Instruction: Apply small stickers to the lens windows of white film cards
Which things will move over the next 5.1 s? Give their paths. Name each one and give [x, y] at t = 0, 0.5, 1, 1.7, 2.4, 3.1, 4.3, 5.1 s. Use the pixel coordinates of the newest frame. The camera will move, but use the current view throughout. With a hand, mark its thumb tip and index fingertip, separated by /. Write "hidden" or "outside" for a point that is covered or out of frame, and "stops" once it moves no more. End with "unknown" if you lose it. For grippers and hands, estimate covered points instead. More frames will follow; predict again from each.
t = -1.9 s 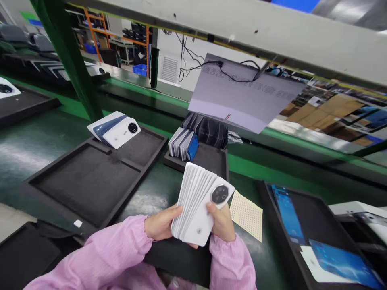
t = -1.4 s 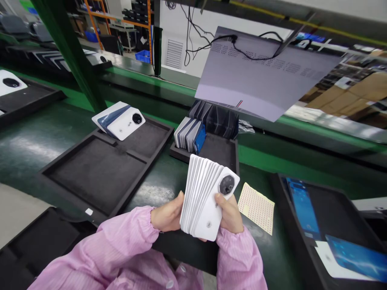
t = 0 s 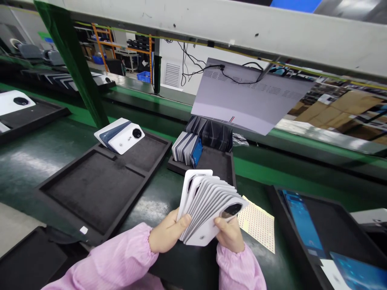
stack of white film cards: [208, 209] [205, 206] [204, 206] [206, 212] [210, 226] [209, 203] [204, 217] [204, 216]
left hand: [191, 215]/[203, 207] [189, 208]/[199, 200] [197, 228]/[201, 203] [195, 232]/[203, 205] [203, 259]/[212, 229] [182, 215]/[200, 203] [206, 228]/[210, 210] [205, 246]/[213, 228]
right hand: [216, 216]/[213, 194] [213, 211]/[212, 191] [214, 206]/[212, 188] [215, 205]/[210, 193] [231, 217]/[232, 186] [225, 204]/[223, 189] [210, 201]/[211, 192] [262, 199]/[261, 196]

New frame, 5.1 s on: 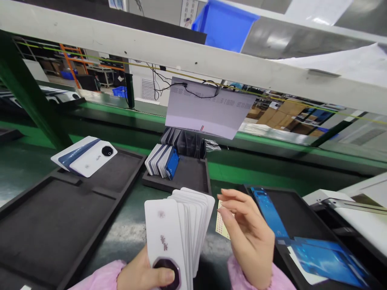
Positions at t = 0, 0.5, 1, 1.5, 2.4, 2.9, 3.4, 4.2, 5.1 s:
stack of white film cards: [175, 238] [176, 241] [177, 243] [175, 241] [174, 241] [175, 242] [175, 242] [173, 241] [168, 236]
white film card: hidden hidden [221, 184] [191, 188] stops
white film card: hidden hidden hidden hidden hidden hidden hidden [201, 178] [184, 177]
left hand: [174, 276]/[186, 250] [174, 283]/[189, 253] [174, 281]/[187, 241] [175, 275]/[187, 250] [175, 276]/[188, 254] [174, 276]/[186, 250] [175, 275]/[187, 250] [173, 280]/[184, 242] [173, 261]/[173, 233]
right hand: [221, 210]/[219, 207] [208, 198]/[208, 211] [246, 174]/[244, 182] [217, 194]/[215, 195] [200, 206]/[203, 212] [201, 204]/[204, 211] [199, 203]/[205, 210] [217, 176]/[219, 182] [176, 226]/[185, 239]

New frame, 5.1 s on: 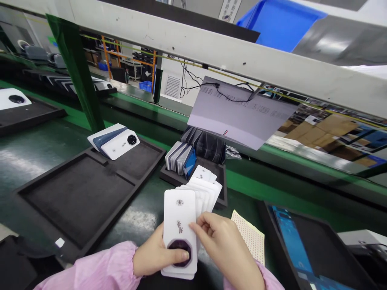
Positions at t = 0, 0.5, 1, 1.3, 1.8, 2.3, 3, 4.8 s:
stack of white film cards: [184, 228] [183, 228] [182, 230] [180, 228] [179, 224] [185, 227] [186, 232] outside
left hand: [188, 253]/[189, 227] [190, 258]/[191, 233] [189, 255]/[189, 231] [180, 234]/[178, 211] [180, 228]/[177, 211] [182, 238]/[179, 218] [188, 245]/[187, 222] outside
right hand: [193, 221]/[202, 236] [192, 225]/[201, 238] [192, 225]/[202, 238] [195, 220]/[202, 229] [198, 221]/[201, 231] [205, 235]/[207, 247] [194, 237]/[201, 249] outside

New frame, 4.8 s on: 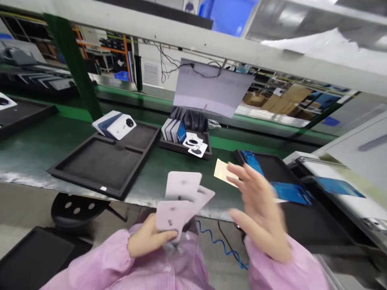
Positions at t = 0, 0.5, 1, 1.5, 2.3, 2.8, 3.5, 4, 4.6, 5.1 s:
stack of white film cards: [180, 205] [179, 170] [180, 162] [179, 167] [191, 172] [173, 150] [185, 167] [184, 166] [193, 161] [191, 157]
white film card: hidden hidden [181, 152] [240, 143] [193, 169] hidden hidden hidden hidden hidden
left hand: [178, 231]/[180, 219] [182, 178]/[174, 160] [185, 171]/[180, 157] [183, 169]/[181, 160] [187, 181]/[181, 158] [183, 148]/[183, 144] [194, 172]/[191, 152] [193, 168]/[194, 157] [189, 161]/[195, 157] [191, 165]/[191, 157]
right hand: [220, 208]/[233, 174] [175, 174]/[191, 153] [189, 150]/[184, 141] [258, 142]/[266, 138] [199, 167]/[202, 167] [180, 159]/[174, 164] [186, 155]/[188, 146] [191, 154]/[192, 144] [198, 154]/[198, 144] [192, 154]/[194, 146]

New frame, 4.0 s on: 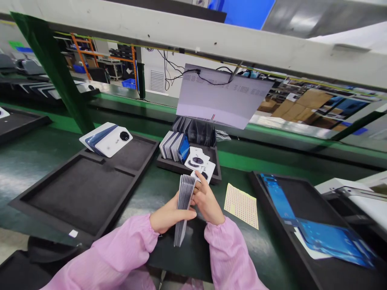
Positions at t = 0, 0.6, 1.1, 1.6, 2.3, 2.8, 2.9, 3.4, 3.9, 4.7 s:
stack of white film cards: [184, 208] [196, 202] [193, 195] [192, 191] [191, 189] [189, 190] [192, 185] stops
left hand: [196, 214]/[198, 192] [190, 207]/[200, 193] [193, 210]/[193, 193] [190, 202]/[189, 187] [181, 191]/[184, 180] [178, 187]/[182, 177] [178, 187]/[178, 175] [180, 190]/[182, 177] [178, 190]/[178, 175] [174, 185]/[177, 174]
right hand: [194, 192]/[196, 171] [204, 194]/[203, 175] [195, 193]/[198, 177] [199, 188]/[199, 182] [202, 184]/[198, 180] [199, 186]/[197, 180] [205, 184]/[202, 179] [206, 184]/[203, 177] [204, 185]/[202, 176] [208, 184]/[205, 172]

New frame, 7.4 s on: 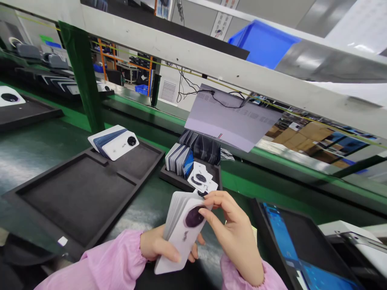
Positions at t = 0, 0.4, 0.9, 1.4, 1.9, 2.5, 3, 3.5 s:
stack of white film cards: [178, 229] [178, 230] [179, 234] [182, 236] [182, 237] [183, 239] [184, 240] [180, 255]
white film card: [183, 234] [182, 236] [182, 237] [184, 240] [184, 240] [186, 243] [187, 245] [223, 213]
small clear lens sticker: hidden hidden hidden [215, 235] [217, 209] [203, 217] [202, 211] hidden
left hand: [176, 264]/[201, 242] [175, 252]/[200, 243] [173, 249]/[204, 242] [173, 250]/[208, 255] [174, 251]/[209, 257] [177, 255]/[210, 257] [178, 256]/[211, 257] [175, 270]/[208, 272]
right hand: [204, 208]/[204, 207] [208, 220]/[202, 226] unknown

